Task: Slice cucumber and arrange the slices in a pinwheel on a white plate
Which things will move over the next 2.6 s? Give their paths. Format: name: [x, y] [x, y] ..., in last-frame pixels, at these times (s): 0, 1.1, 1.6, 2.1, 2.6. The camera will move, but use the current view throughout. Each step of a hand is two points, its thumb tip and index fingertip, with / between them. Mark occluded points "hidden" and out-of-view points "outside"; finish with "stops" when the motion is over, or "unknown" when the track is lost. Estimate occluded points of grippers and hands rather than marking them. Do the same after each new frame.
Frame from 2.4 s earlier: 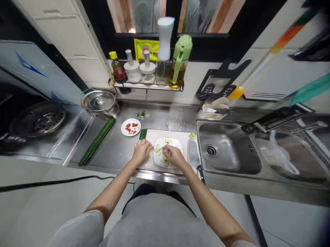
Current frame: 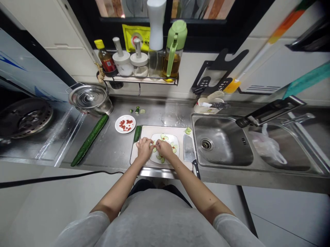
left hand: [153, 145]/[153, 143] [142, 156]/[141, 152] [150, 155]/[149, 150] [152, 156]/[150, 151] [149, 164]/[146, 156]
right hand: [157, 145]/[157, 145] [190, 158]/[189, 155] [178, 159]/[179, 155] [181, 158]/[182, 155] [183, 165]/[185, 161]

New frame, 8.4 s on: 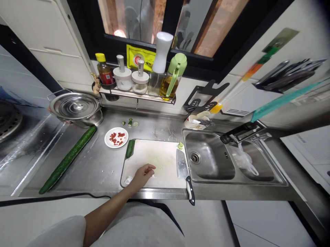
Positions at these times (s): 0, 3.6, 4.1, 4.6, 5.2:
square white plate: hidden [220, 187] [173, 133] [167, 132] [163, 131]
left hand: [154, 171]/[155, 168] [171, 223]/[172, 222] unknown

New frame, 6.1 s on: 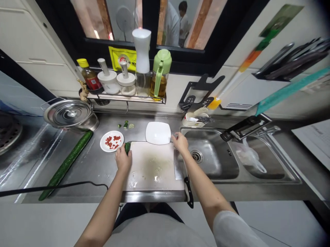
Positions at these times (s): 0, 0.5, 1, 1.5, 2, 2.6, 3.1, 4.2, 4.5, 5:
short cucumber piece: [127, 148] [131, 153] [145, 166] [146, 166] [146, 169] [145, 170] [143, 171] stops
black-handled kitchen knife: [182, 172] [182, 171] [182, 173] [174, 169] [169, 168] [156, 175] stops
left hand: [130, 151]/[125, 143] [133, 156]/[132, 148] [144, 170]/[148, 162] [148, 169]/[150, 164] [147, 170]/[149, 166] [146, 172]/[148, 168] stops
right hand: [173, 137]/[176, 135] [183, 176]/[187, 175] [185, 183]/[186, 180] [177, 178]/[179, 179] [173, 176]/[174, 177] [162, 184]/[162, 185] [164, 190]/[162, 187] [165, 187]/[160, 187] stops

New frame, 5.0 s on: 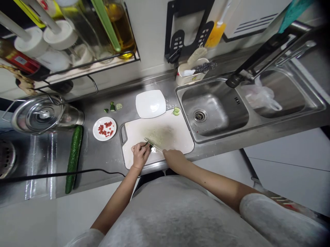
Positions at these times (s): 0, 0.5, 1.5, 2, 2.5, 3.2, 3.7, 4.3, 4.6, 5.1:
black-handled kitchen knife: [157, 148] [157, 148] [165, 144] [169, 146] [178, 138] [160, 146] [159, 148] stops
thin round cucumber slice: hidden hidden [155, 137] [156, 139] [137, 127] stops
left hand: [149, 147]/[150, 146] [149, 147]/[150, 145] [143, 145]/[137, 138] [152, 138]/[152, 137] [134, 129]/[134, 126] [148, 149]/[150, 144] stops
right hand: [169, 156]/[166, 156] [169, 157]/[166, 155] [174, 151]/[173, 144] [181, 152]/[179, 144] [186, 148]/[188, 148] [169, 154]/[169, 153] [168, 158]/[167, 157] stops

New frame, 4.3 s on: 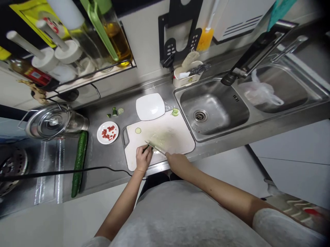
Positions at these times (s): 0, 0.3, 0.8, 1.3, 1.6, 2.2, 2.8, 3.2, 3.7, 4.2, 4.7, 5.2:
black-handled kitchen knife: [159, 149] [159, 148] [158, 148] [158, 147] [157, 147] [158, 147] [157, 145] [157, 146] [166, 145] [169, 146] [172, 141] [171, 136]
thin round cucumber slice: hidden hidden hidden hidden hidden hidden hidden hidden [156, 141] [153, 136] [143, 131] [140, 130]
left hand: [150, 150]/[152, 147] [150, 150]/[152, 147] [150, 150]/[152, 147] [150, 150]/[152, 147] [150, 150]/[152, 147] [151, 150]/[152, 146] [150, 150]/[152, 146] [150, 150]/[151, 146] [149, 143]/[147, 136] [151, 137]/[152, 137] [140, 130]/[141, 129] [135, 131]/[136, 130]
right hand: [172, 160]/[168, 158] [170, 159]/[167, 158] [170, 159]/[166, 157] [170, 157]/[166, 157] [170, 157]/[166, 157] [171, 157]/[167, 156] [167, 154]/[164, 154] [165, 153]/[165, 153] [176, 152]/[173, 141] [183, 152]/[179, 143] [186, 148]/[183, 140] [182, 145]/[181, 143]

